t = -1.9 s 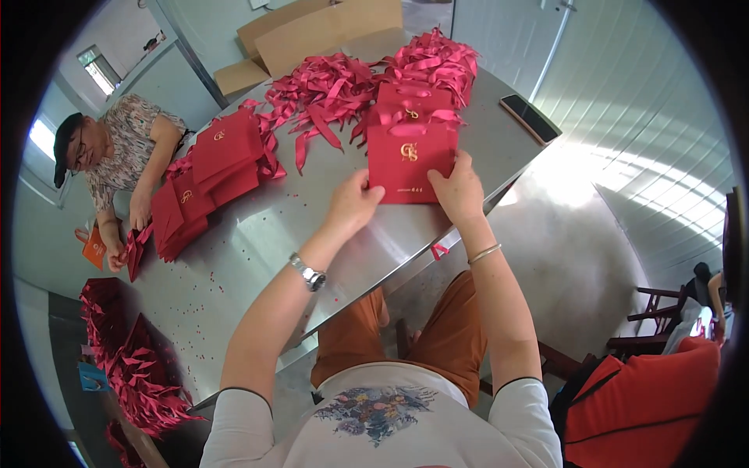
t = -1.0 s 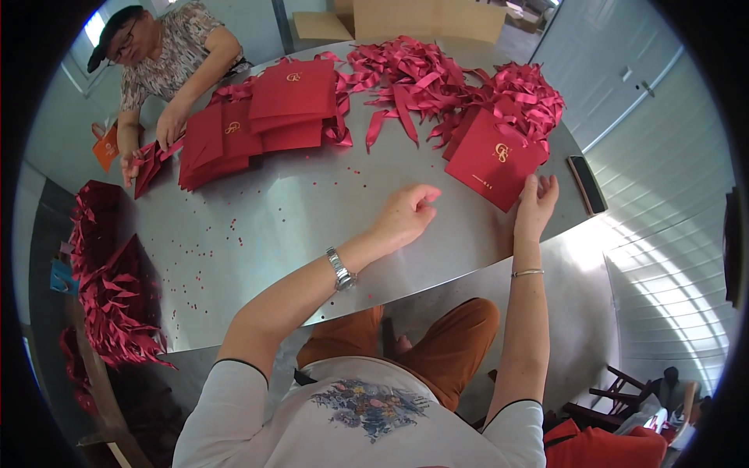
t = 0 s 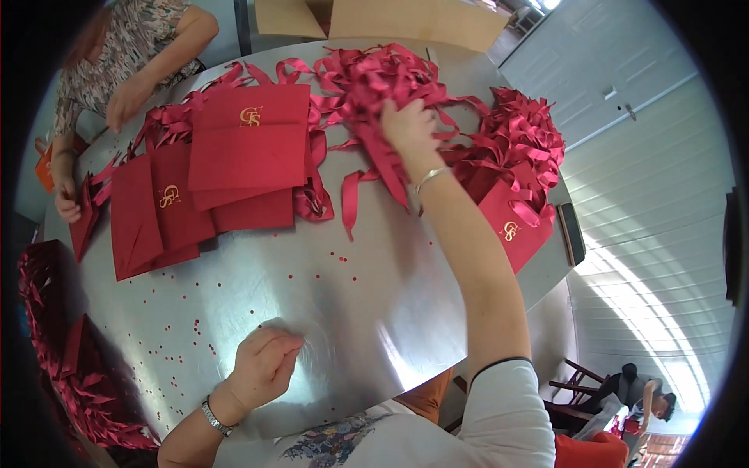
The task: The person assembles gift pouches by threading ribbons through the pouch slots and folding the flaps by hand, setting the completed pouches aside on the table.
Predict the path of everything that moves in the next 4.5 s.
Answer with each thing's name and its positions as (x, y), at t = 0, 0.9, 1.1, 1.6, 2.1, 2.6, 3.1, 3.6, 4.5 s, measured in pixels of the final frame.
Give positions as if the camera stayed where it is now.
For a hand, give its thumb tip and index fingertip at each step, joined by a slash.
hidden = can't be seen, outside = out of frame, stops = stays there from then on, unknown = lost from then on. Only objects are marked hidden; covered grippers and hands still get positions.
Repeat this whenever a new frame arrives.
bunch of loose red ribbons: (384, 90) (356, 121) (345, 126) (352, 129) stops
stack of flat red pouches: (249, 146) (249, 146) (249, 146) (249, 146) (255, 149) (258, 185) (271, 299) (305, 353) (270, 355)
flat red pouch with gold logo: (250, 136) (250, 136) (250, 136) (250, 136) (253, 139) (257, 172) (264, 282) (294, 332) (338, 351)
single red satin ribbon: hidden hidden hidden (406, 257) (407, 257) (400, 255) (410, 257) (427, 280) (442, 366)
left hand: (293, 351)/(297, 345) (292, 348)/(295, 346) (288, 342)/(292, 341) (238, 168)/(222, 139) (277, 124)/(257, 106) (279, 137)/(260, 114) (251, 252)/(221, 221) (288, 298)/(280, 298) (344, 318)/(341, 300)
right hand: (382, 104)/(416, 109) (386, 127)/(390, 131) (368, 168)/(374, 166) (342, 278)/(344, 267) (340, 286)/(337, 276) (335, 286)/(329, 276) (344, 275)/(341, 270) (412, 299)/(416, 288) (369, 321)/(374, 318)

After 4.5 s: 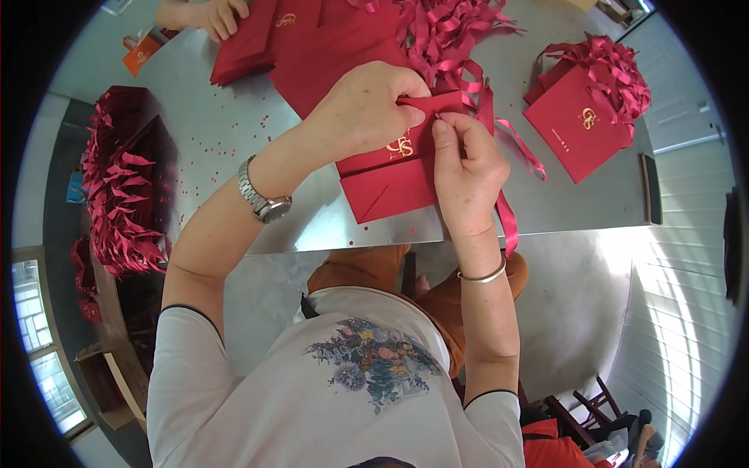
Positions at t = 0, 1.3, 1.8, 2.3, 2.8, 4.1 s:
flat red pouch with gold logo: (398, 158) (397, 175) (396, 178) (398, 181) stops
left hand: (414, 112)/(416, 100) (407, 133)/(417, 117) (409, 134)/(409, 118) (406, 133)/(408, 120) (408, 138)/(417, 125) (398, 139)/(408, 127)
right hand: (438, 123)/(444, 121) (433, 126)/(432, 125) (430, 138)/(433, 131) (431, 136)/(435, 131) (431, 135)/(435, 135) (424, 144)/(429, 140)

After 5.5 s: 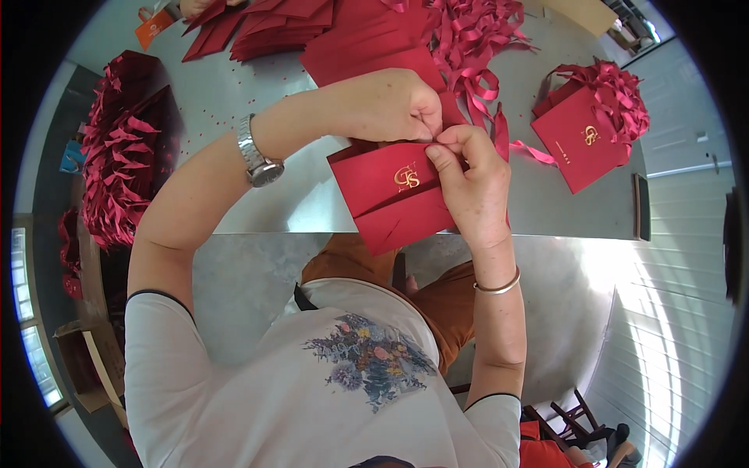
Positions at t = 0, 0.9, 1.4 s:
flat red pouch with gold logo: (400, 191) (410, 193) (382, 133)
single red satin ribbon: (435, 140) (393, 119) (441, 104)
left hand: (422, 137)/(422, 137) (372, 161)/(366, 151) (324, 110)/(319, 111)
right hand: (433, 148)/(446, 140) (436, 153)/(450, 136) (501, 190)/(522, 167)

